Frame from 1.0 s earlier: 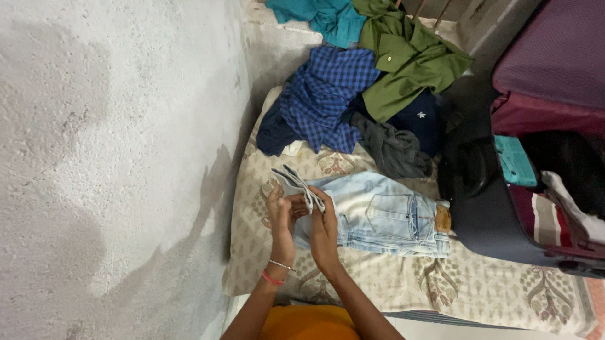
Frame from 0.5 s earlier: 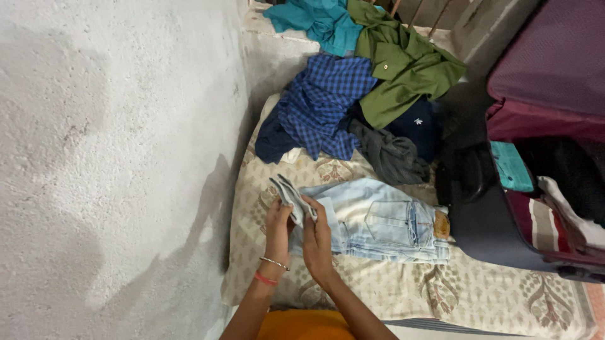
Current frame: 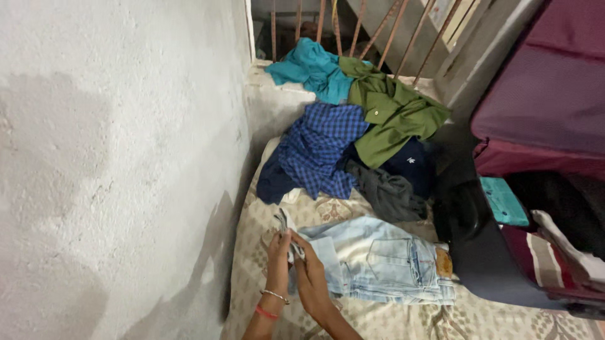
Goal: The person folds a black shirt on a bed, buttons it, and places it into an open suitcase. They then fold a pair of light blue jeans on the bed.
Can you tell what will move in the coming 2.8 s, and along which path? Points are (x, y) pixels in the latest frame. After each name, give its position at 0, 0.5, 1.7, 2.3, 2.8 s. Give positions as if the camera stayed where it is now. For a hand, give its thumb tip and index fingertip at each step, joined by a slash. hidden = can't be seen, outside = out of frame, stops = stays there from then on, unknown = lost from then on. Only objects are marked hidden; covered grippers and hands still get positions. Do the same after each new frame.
light blue jeans: (357, 257) (358, 261) (325, 253) (342, 238) (367, 248)
left hand: (287, 232)/(293, 233) (286, 239)/(291, 235) (179, 203)/(187, 190) (350, 252)/(349, 236) (346, 291)/(334, 294)
right hand: (298, 259)/(292, 236) (305, 257)/(301, 239) (285, 302)/(292, 265) (357, 243)/(343, 241) (436, 236)/(437, 238)

